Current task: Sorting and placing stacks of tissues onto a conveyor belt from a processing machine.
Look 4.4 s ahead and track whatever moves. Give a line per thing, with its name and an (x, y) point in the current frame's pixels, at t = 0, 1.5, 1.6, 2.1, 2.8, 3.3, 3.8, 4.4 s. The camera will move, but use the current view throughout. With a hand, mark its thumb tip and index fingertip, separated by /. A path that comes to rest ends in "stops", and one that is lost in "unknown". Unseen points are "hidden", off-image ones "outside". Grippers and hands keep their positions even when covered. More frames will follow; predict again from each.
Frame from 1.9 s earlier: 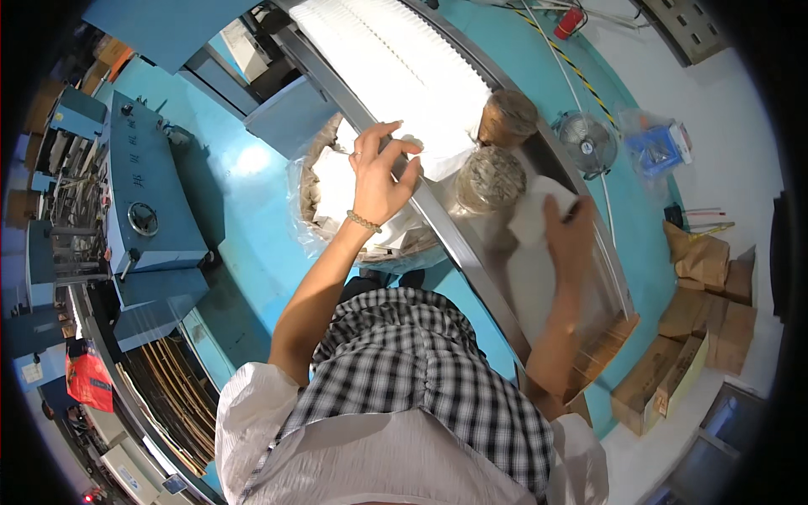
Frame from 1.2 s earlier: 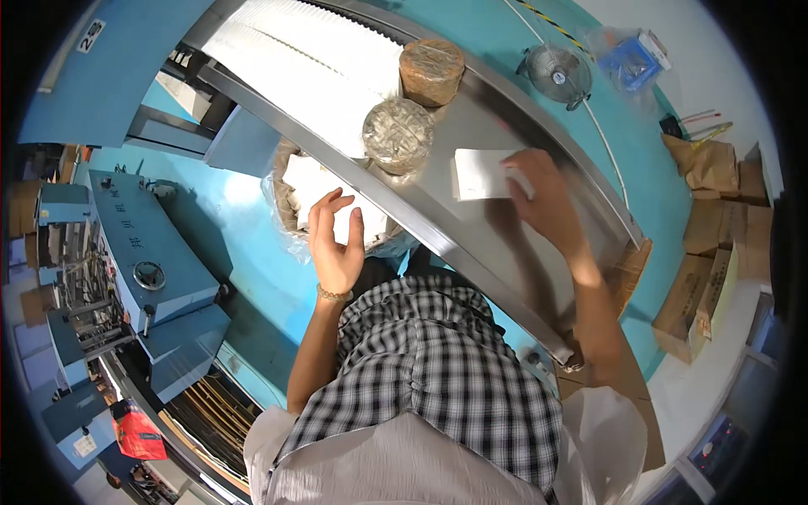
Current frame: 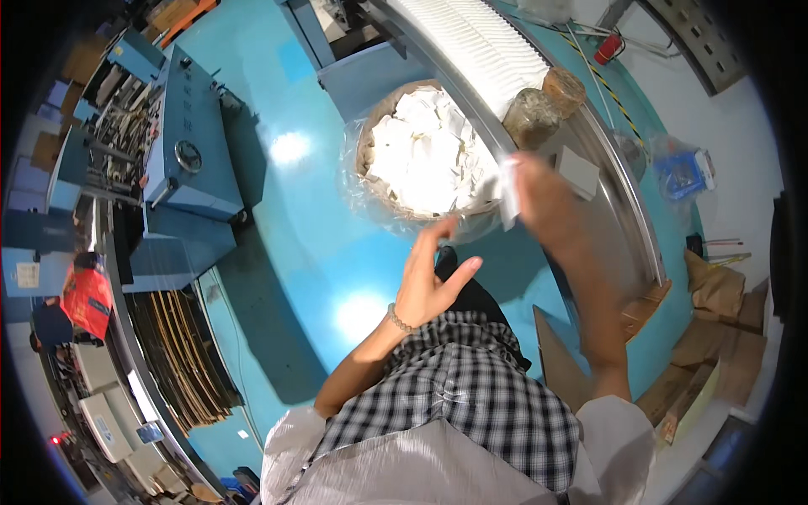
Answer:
single white tissue sheet: (509, 192) (394, 166) (377, 169) (359, 191) (362, 193) (365, 195) (373, 192) (384, 223)
left hand: (472, 261)/(450, 223) (260, 273)/(265, 216) (303, 280)/(246, 214) (315, 275)/(267, 225) (330, 293)/(255, 236) (329, 294)/(252, 235) (341, 297)/(258, 229) (387, 272)/(344, 218)
right hand: (517, 175)/(516, 165) (396, 167)/(391, 160) (400, 176)/(385, 168) (412, 199)/(378, 137) (437, 208)/(382, 128) (448, 213)/(388, 128) (461, 218)/(399, 135) (433, 231)/(407, 203)

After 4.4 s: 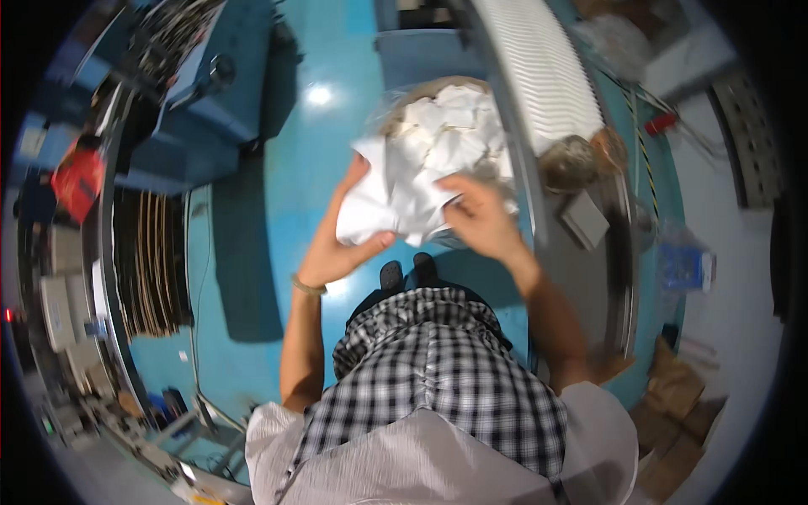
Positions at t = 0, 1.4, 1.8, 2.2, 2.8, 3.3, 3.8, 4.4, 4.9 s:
single white tissue sheet: (394, 196) (444, 173) hidden hidden hidden hidden hidden hidden hidden
pale tape-wrapped cylindrical weight: (567, 164) (567, 164) (567, 164) (566, 165) (611, 210) stops
left hand: (391, 240)/(368, 176) (399, 175)/(384, 163) (439, 192)/(433, 193) (535, 160)/(542, 121) (515, 96)/(493, 63) (491, 21)/(465, 6) (498, 23)/(473, 11) (516, 40)/(505, 27) (533, 51)/(514, 32)
right hand: (444, 218)/(430, 183) (452, 293)/(457, 271) (523, 234)/(533, 215) (543, 176)/(581, 150) (515, 165)/(554, 154) (515, 162)/(552, 152) (522, 164)/(556, 155) (532, 147)/(570, 149) (529, 142)/(572, 149)

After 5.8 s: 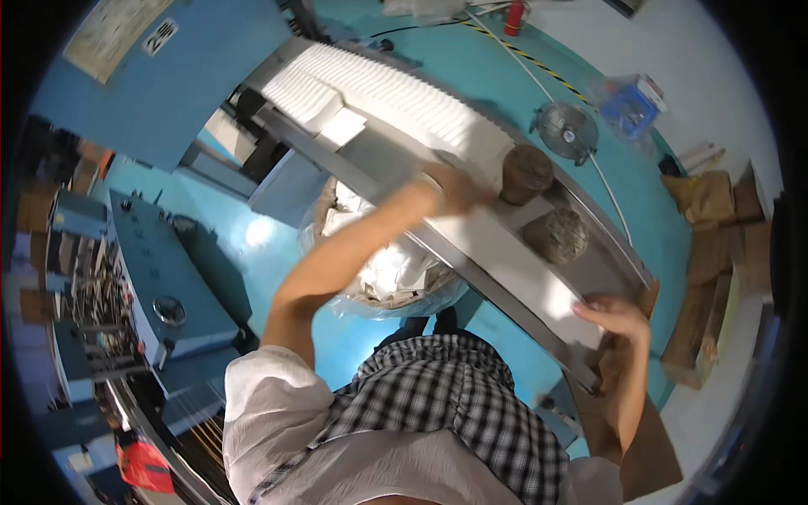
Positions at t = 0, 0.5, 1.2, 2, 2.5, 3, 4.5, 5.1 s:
pale tape-wrapped cylindrical weight: (555, 236) (558, 217) (399, 146) (350, 131) (350, 131) (350, 131) hidden hidden
long row of folded white tissues: (518, 265) (554, 296) (532, 285) (567, 300) (564, 310) (593, 338) outside outside
left hand: (487, 205)/(475, 185) (524, 273)/(514, 220) (523, 274)/(513, 227) (505, 258)/(496, 200) (512, 301)/(528, 242) (529, 305)/(562, 255) outside/(581, 499) outside
right hand: (571, 307)/(580, 298) (549, 228)/(561, 191) (394, 171)/(388, 162) (644, 314)/(661, 316) (584, 370)/(625, 328) (583, 377)/(627, 353) outside outside

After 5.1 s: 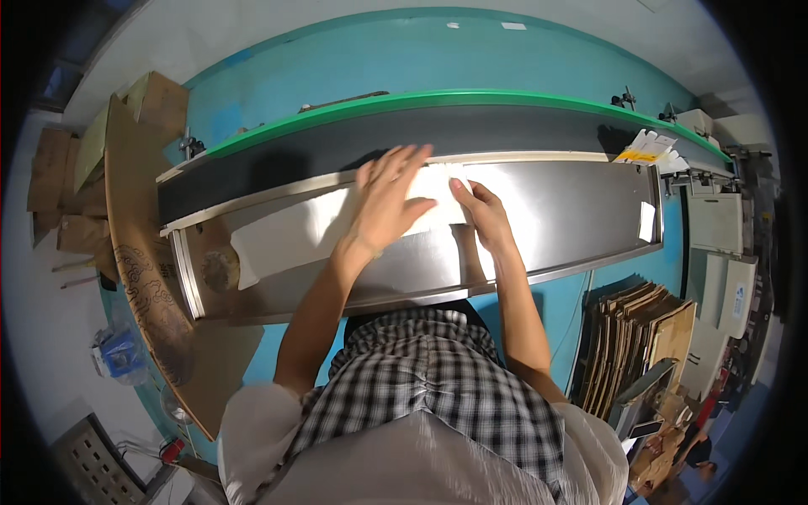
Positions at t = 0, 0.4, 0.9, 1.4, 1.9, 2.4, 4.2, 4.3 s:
long row of folded white tissues: (331, 225) (342, 229) (339, 222) (376, 221) (395, 212) (429, 203) stops
small stack of folded tissues: (457, 193) (467, 194) (494, 122) stops
small stack of folded tissues: hidden hidden (444, 194) (430, 185) (423, 180) (482, 216) stops
left hand: (427, 205)/(417, 153) (448, 201)/(445, 165) (432, 208)/(429, 159) (415, 197)/(420, 171) (431, 183)/(422, 160) (422, 178)/(415, 157) stops
right hand: (456, 181)/(456, 183) (463, 195)/(464, 188) (448, 184)/(438, 191) (424, 192)/(427, 187) (420, 193)/(427, 185) (481, 219)/(496, 214) (475, 229)/(503, 207) (476, 230)/(506, 209)

